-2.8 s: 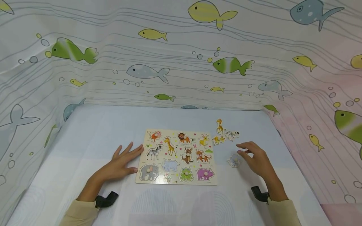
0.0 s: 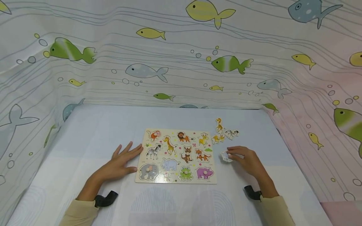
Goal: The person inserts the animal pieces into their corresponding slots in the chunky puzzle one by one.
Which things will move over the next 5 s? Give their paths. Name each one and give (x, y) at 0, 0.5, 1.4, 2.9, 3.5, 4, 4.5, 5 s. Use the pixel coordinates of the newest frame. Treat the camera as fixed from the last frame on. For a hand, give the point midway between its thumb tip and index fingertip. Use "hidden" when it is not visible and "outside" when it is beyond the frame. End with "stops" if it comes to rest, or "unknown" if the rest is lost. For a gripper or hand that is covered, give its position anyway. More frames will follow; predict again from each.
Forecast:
pale blue rhino puzzle piece: (226, 157) (212, 155) (185, 158) (168, 163) stops
right hand: (226, 155) (210, 154) (183, 159) (166, 164) (165, 164) stops

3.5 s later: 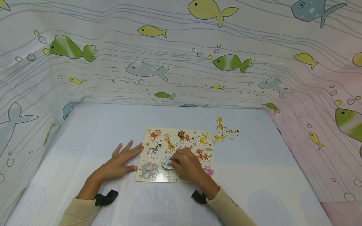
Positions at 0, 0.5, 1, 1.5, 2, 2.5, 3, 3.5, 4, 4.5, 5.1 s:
right hand: (165, 164) (164, 164) (165, 165) (164, 165) (165, 165) (165, 165) (174, 153) (214, 139) (232, 131) stops

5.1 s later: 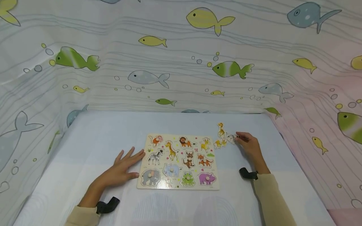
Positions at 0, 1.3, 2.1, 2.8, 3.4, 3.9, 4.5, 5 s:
zebra puzzle piece: (231, 138) (231, 138) (231, 138) (227, 137) (215, 140) (199, 141) (183, 142) (172, 146)
right hand: (234, 136) (233, 137) (233, 136) (229, 134) (215, 137) (199, 138) (184, 140) (173, 142)

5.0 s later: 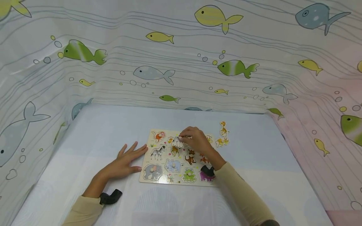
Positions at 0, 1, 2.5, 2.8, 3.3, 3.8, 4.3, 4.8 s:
zebra puzzle piece: (176, 141) (159, 146) (155, 152) stops
right hand: (176, 139) (158, 144) (152, 149) stops

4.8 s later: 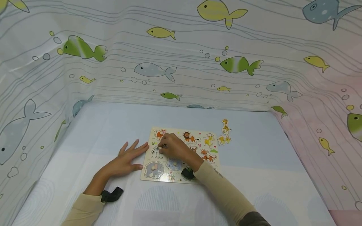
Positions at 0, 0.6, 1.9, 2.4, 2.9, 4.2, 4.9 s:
right hand: (154, 149) (159, 139) (219, 126) (227, 125) (227, 126) (223, 125) (223, 125)

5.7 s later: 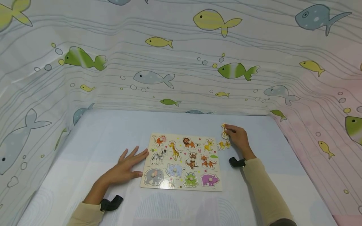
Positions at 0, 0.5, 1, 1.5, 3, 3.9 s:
giraffe puzzle piece: (225, 132) (223, 130) (218, 130) (205, 136) (178, 149) (176, 151)
right hand: (223, 129) (221, 125) (214, 127) (200, 131) (172, 145) (170, 148)

